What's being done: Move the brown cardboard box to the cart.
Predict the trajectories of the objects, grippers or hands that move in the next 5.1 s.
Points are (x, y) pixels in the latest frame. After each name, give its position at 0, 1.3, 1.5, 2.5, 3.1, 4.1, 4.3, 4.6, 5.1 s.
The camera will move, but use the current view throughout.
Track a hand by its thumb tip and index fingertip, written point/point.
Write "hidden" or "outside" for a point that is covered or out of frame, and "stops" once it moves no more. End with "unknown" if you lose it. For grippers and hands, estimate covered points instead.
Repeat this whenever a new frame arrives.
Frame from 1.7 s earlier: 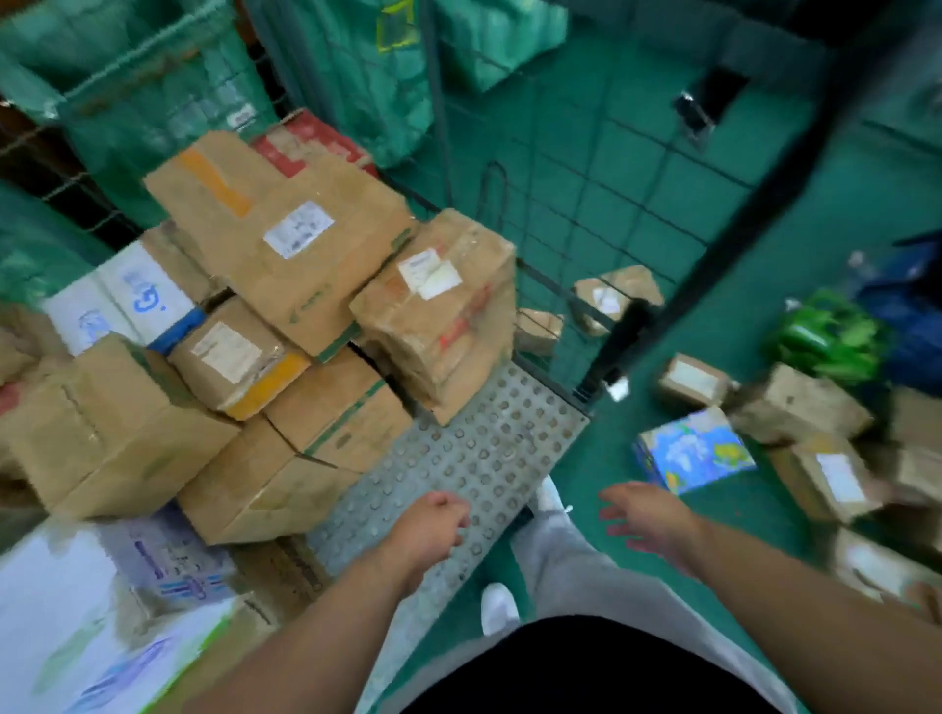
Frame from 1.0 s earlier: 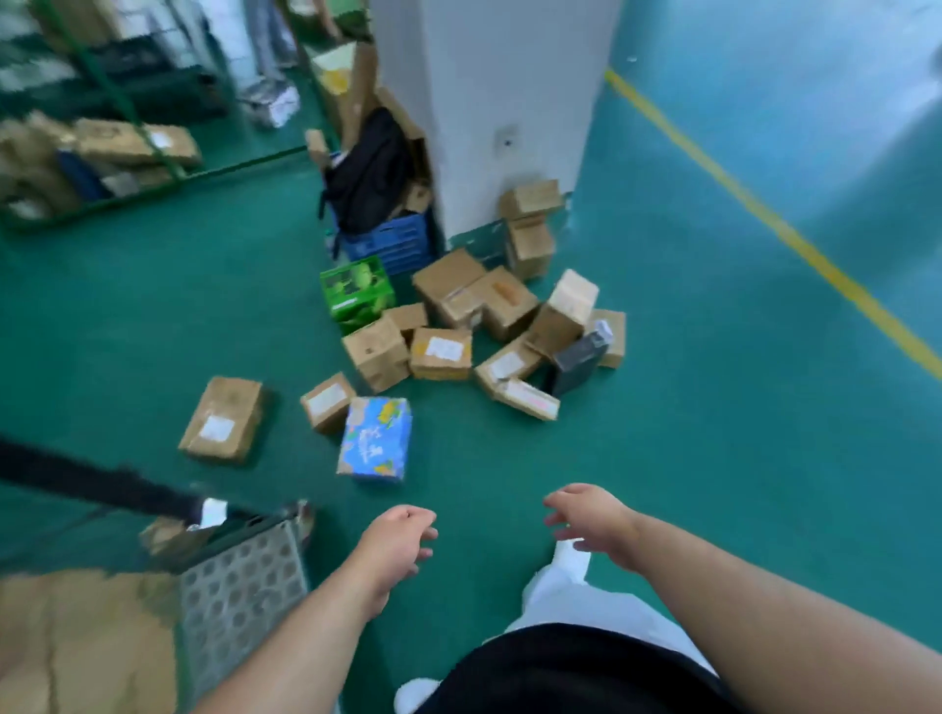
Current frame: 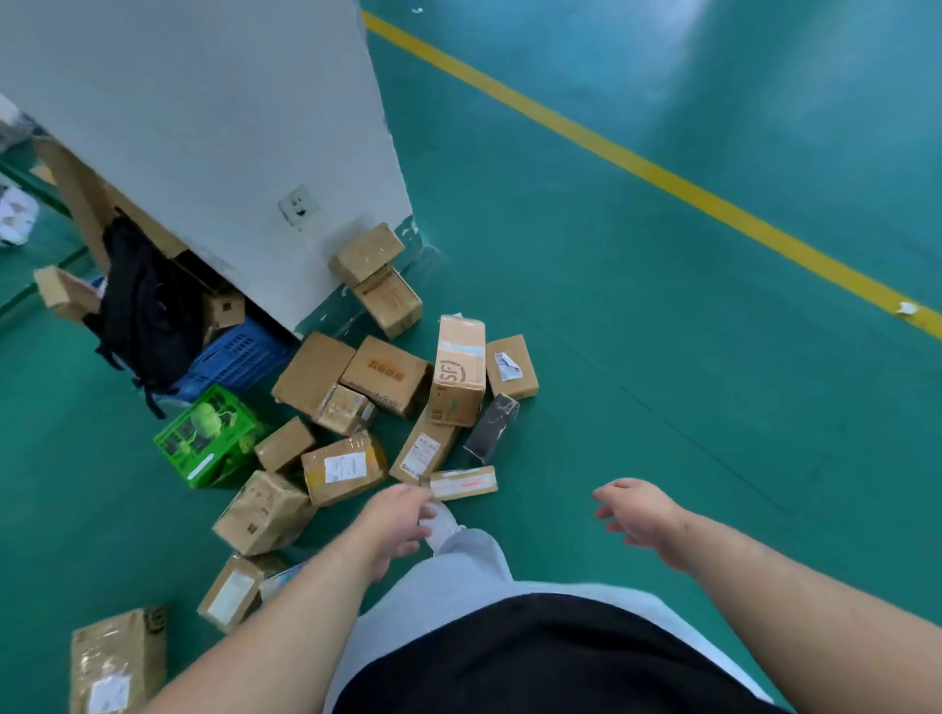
brown SF cardboard box: (459, 369) (464, 366) (460, 358) (358, 386) outside outside outside outside hidden
left hand: (427, 493)/(435, 498) (445, 381)/(448, 375) (437, 351)/(438, 358) (255, 436)/(297, 436) outside unknown
right hand: (605, 497)/(598, 507) (484, 384)/(484, 385) (472, 359)/(475, 369) (431, 402)/(416, 403) outside unknown

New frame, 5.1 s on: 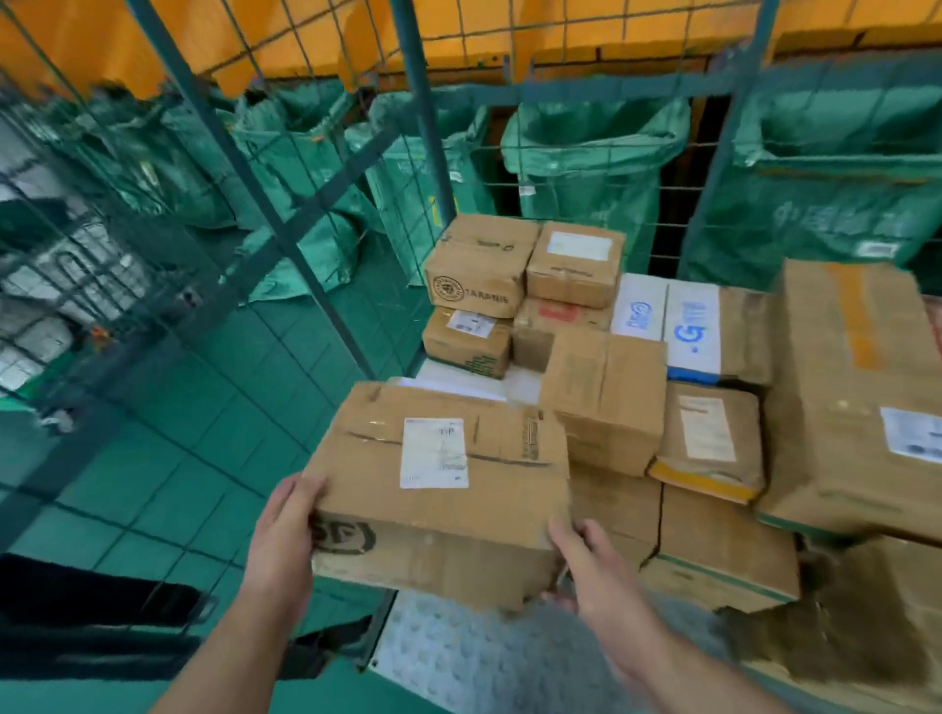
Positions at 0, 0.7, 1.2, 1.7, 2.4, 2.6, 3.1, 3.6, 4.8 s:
brown SF cardboard box: (439, 486) (428, 340) (426, 331) (430, 336) (430, 336) (430, 336) hidden hidden hidden
left hand: (325, 471)/(336, 477) (377, 381)/(387, 405) (396, 362)/(406, 374) (465, 369)/(479, 378) (912, 583)/(932, 614) outside unknown
right hand: (553, 518)/(548, 537) (452, 290)/(476, 273) (450, 348)/(455, 347) (477, 369)/(479, 379) outside/(917, 624) outside unknown

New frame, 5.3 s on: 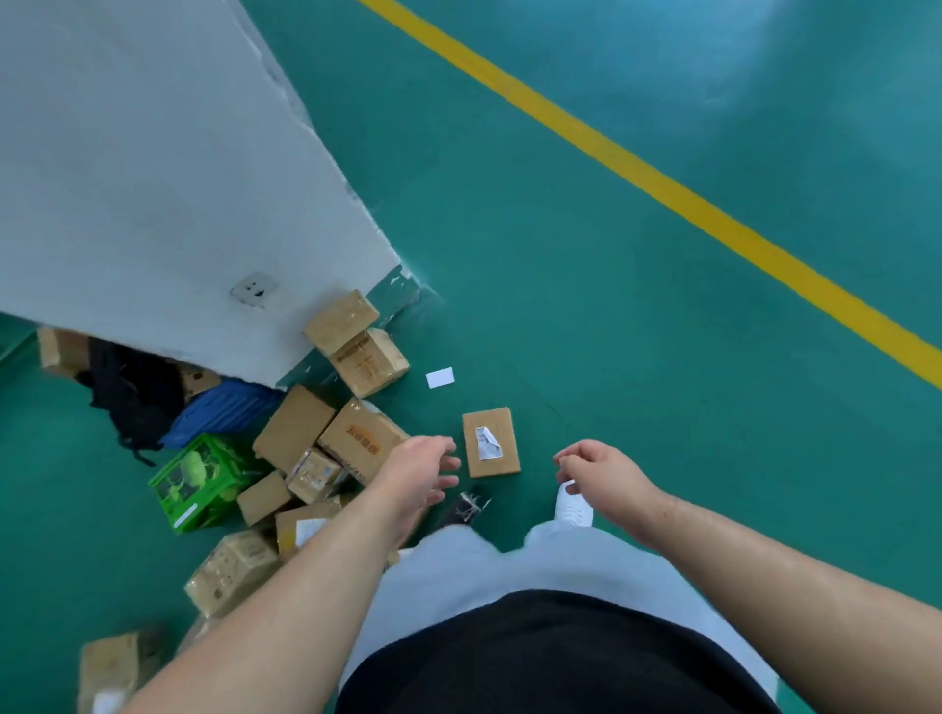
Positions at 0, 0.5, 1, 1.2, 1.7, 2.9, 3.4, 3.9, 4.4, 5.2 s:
plain brown taped cardboard box: (341, 322) (341, 322) (341, 322) (341, 322) (340, 317) (417, 409) outside outside outside hidden
left hand: (445, 445)/(453, 450) (372, 406)/(385, 413) (310, 361)/(318, 368) (302, 344)/(305, 351) (309, 320)/(313, 322) (331, 455)/(367, 440) outside outside unknown
right hand: (571, 461)/(557, 465) (506, 377)/(497, 387) (408, 327)/(405, 338) (374, 313)/(380, 311) (361, 310)/(360, 300) (459, 349)/(445, 361) outside outside outside unknown

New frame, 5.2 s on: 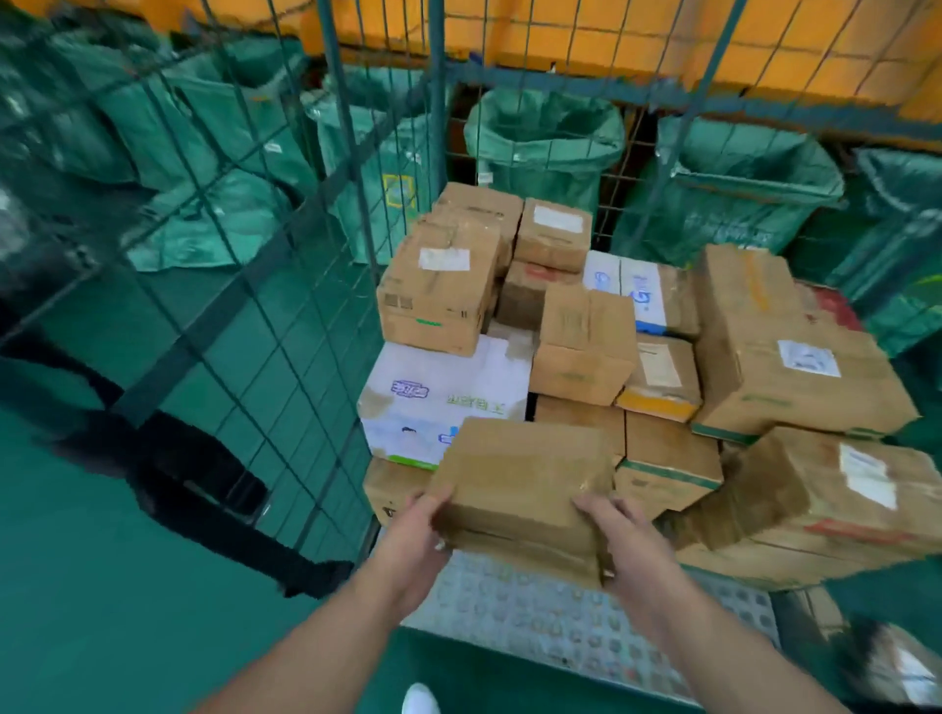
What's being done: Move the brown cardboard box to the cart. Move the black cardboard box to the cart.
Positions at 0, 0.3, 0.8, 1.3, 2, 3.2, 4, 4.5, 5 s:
plain brown taped cardboard box: (523, 493) (549, 335) (539, 269) (521, 292) (517, 302) stops
left hand: (453, 491)/(453, 494) (467, 400)/(466, 414) (484, 386)/(483, 394) (448, 371)/(450, 379) (549, 390)/(551, 396) outside unknown
right hand: (569, 497)/(583, 518) (557, 336)/(587, 348) (515, 274)/(547, 276) (497, 291)/(527, 293) (557, 393)/(563, 385) outside unknown

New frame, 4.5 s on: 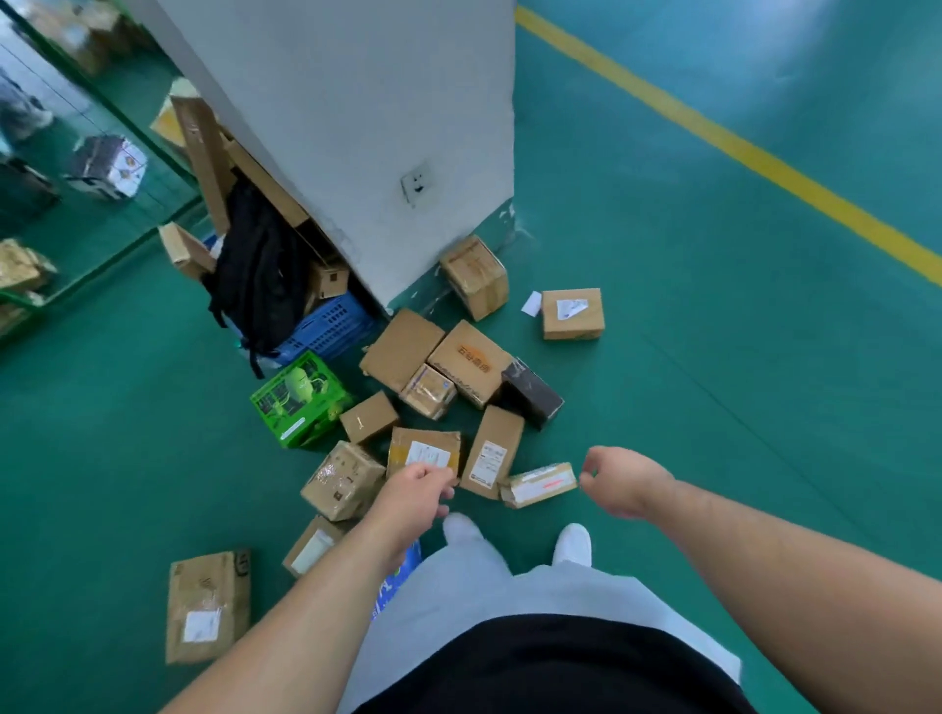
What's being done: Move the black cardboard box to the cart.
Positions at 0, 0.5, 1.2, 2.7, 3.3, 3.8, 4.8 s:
black box with yellow bow print: (528, 393) (528, 393) (527, 386) outside outside outside hidden
left hand: (450, 468)/(455, 479) (427, 423)/(432, 432) (528, 443)/(532, 452) outside outside outside unknown
right hand: (586, 473)/(589, 477) (529, 423)/(545, 424) (536, 410)/(549, 390) (485, 654)/(507, 629) outside outside unknown

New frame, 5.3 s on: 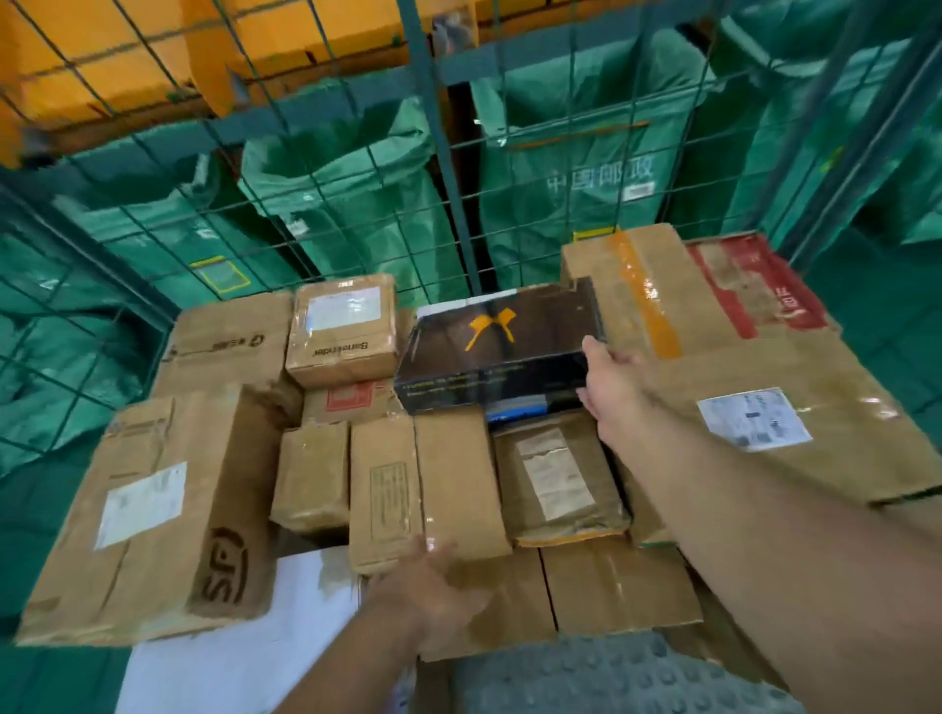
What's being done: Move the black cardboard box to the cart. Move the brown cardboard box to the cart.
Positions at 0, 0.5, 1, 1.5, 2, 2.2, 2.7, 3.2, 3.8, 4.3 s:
black box with yellow bow print: (497, 347) (494, 328) (502, 326) (509, 329) (509, 329) (509, 329) hidden hidden hidden hidden
left hand: (502, 588)/(461, 535) (494, 587)/(454, 530) (499, 594)/(454, 532) (490, 605)/(449, 530) outside outside unknown
right hand: (587, 328)/(597, 352) (593, 324)/(608, 341) (480, 370)/(485, 385) (552, 491)/(546, 497) outside outside unknown

